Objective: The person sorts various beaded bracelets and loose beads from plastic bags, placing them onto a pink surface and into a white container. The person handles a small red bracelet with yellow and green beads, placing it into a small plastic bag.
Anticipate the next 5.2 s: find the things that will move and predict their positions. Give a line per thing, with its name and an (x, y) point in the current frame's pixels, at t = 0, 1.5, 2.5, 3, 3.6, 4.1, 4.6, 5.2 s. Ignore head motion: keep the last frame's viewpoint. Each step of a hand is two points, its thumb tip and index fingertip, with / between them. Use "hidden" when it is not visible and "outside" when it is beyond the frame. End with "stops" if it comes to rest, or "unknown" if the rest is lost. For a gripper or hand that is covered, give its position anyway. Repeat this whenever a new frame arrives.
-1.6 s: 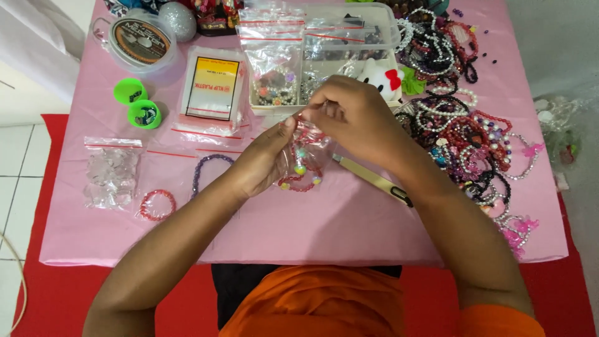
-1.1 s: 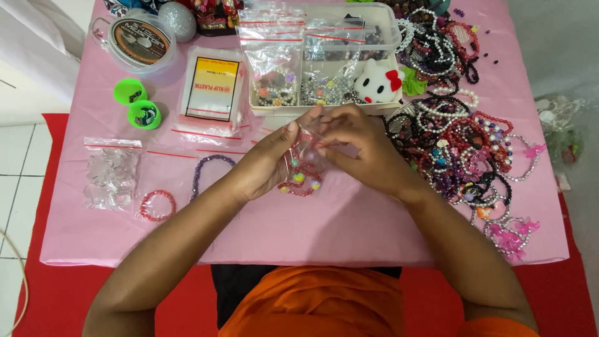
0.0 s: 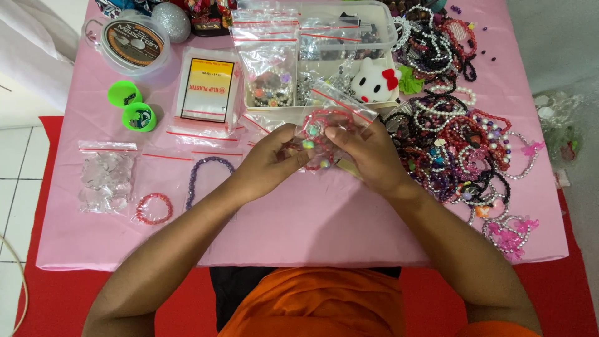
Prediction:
clear zip bag with red beaded bracelets: (328, 131) (311, 149) (316, 157) (311, 170) (311, 170) (311, 174) (311, 174) (305, 176)
left hand: (318, 156)/(317, 147) (308, 139)/(313, 131) (298, 130)/(295, 132) (311, 144)/(309, 140) (311, 144)/(309, 140) (309, 143)/(308, 139) (308, 145)/(307, 141) (304, 142)/(302, 140)
right hand: (325, 134)/(322, 121) (335, 122)/(328, 129) (331, 125)/(323, 126) (316, 144)/(316, 139) (316, 142)/(318, 142) (316, 143)/(317, 144) (313, 144)/(315, 143) (316, 146)/(322, 146)

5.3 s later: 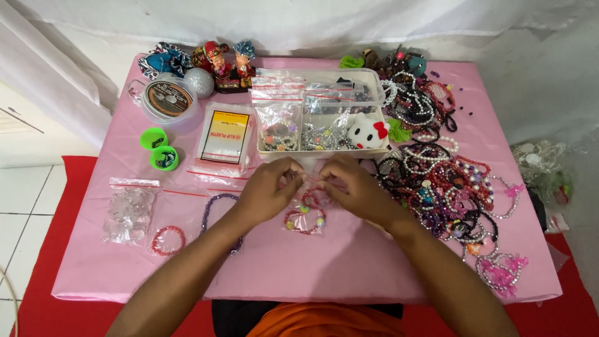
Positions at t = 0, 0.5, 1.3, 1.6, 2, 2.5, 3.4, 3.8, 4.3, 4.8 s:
clear zip bag with red beaded bracelets: (306, 209) (305, 196) (298, 187) (304, 181) (312, 174) (307, 177) (164, 230) (167, 234) (174, 225) (172, 230)
left hand: (303, 179)/(303, 177) (292, 167)/(293, 164) (287, 160)/(288, 160) (287, 160)/(290, 150) (303, 182)/(303, 174) (291, 172)/(289, 169) (141, 233)/(137, 215) (150, 232)/(140, 217) (190, 243)/(174, 218) (277, 208)/(286, 187)
right hand: (320, 186)/(323, 184) (329, 175)/(329, 176) (322, 176)/(323, 168) (320, 184)/(321, 178) (325, 187)/(329, 178) (325, 183)/(326, 183) (192, 226)/(200, 235) (215, 234)/(218, 229) (288, 236)/(282, 222) (350, 207)/(345, 197)

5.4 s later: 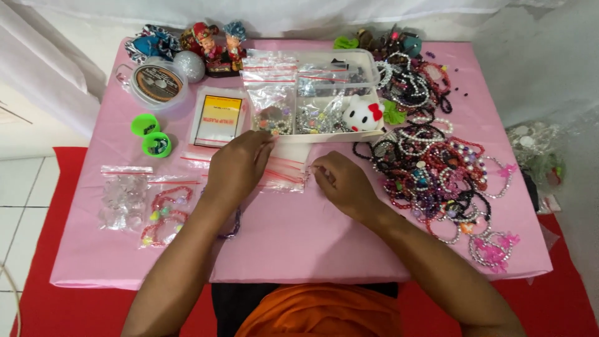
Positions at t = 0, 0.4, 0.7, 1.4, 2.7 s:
empty clear zip bag: (286, 167) (290, 166) (297, 163) (313, 168) (312, 168)
left hand: (272, 146)/(271, 140) (282, 152)/(285, 145) (287, 150)/(289, 145) (309, 174)/(303, 172) (311, 181)/(308, 178)
right hand: (317, 169)/(314, 169) (319, 166)/(321, 147) (318, 166)/(321, 151) (306, 187)/(307, 179) (313, 183)/(316, 178)

